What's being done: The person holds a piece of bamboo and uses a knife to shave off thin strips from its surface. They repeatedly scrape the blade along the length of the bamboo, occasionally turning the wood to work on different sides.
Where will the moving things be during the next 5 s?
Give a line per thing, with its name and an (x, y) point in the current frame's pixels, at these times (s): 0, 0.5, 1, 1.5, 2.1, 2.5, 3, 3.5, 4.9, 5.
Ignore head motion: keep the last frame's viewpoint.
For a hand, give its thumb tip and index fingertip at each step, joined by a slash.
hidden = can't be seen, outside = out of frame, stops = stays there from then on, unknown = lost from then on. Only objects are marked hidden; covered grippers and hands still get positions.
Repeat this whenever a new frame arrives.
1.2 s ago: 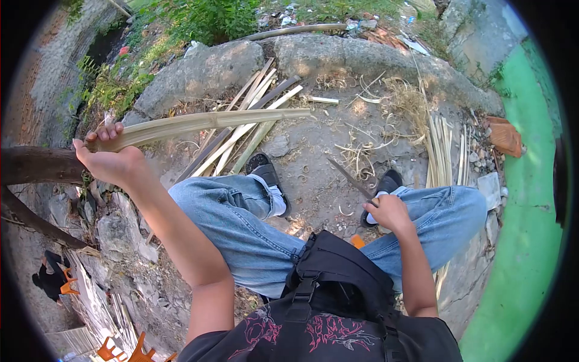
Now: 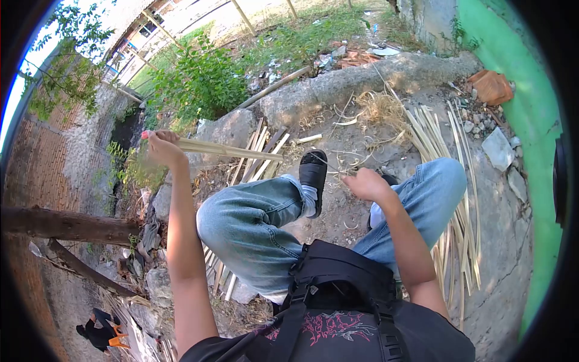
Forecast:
long pale bamboo strip: (222, 150) (219, 153) (218, 156) (218, 150) (264, 164) (263, 162) (266, 170) stops
long dark-bladed knife: (340, 176) (322, 155) (354, 125) (344, 154) (337, 169) (307, 174) (319, 168) (322, 171) (284, 173) (332, 169)
left hand: (150, 131)/(162, 141) (147, 138)/(160, 146) (146, 144)/(157, 152) (135, 140)/(147, 148) (183, 172)/(193, 174) (182, 172)/(192, 176) (183, 183)/(192, 186) (187, 183)/(193, 185) (185, 176)/(195, 182) (184, 176)/(194, 184)
right hand: (346, 180)/(358, 189) (339, 157)/(348, 172) (363, 136)/(373, 150) (345, 156)/(359, 161) (336, 177)/(352, 181) (321, 180)/(332, 196) (328, 178)/(336, 195) (328, 182)/(336, 197) (306, 183)/(317, 197) (337, 179)/(344, 195)

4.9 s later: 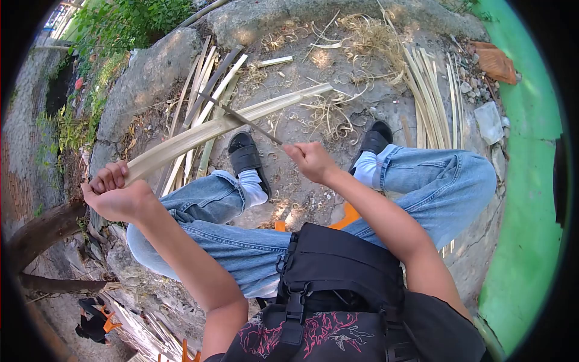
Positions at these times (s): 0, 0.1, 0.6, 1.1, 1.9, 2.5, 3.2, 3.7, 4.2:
long pale bamboo strip: (223, 124) (223, 127) (230, 120) (237, 118) (228, 114) (201, 132) (173, 149) (176, 152) (182, 147)
long dark-bladed knife: (250, 124) (316, 112) (312, 102) (260, 118) (305, 102) (284, 106) (287, 147) (365, 91) (275, 121)
left hand: (87, 184)/(103, 192) (86, 185)/(103, 194) (84, 184)/(101, 196) (82, 186)/(100, 191) (81, 178)/(95, 182) (62, 212)/(75, 217) (58, 233)/(71, 238) (60, 226)/(72, 227) (63, 233)/(74, 225)
right hand: (288, 144)/(302, 160) (324, 128)/(331, 149) (320, 126)/(325, 146) (299, 140)/(310, 153) (316, 127)/(321, 142) (302, 123)/(313, 141) (305, 154)/(316, 173) (371, 99)/(369, 125) (293, 137)/(308, 154)

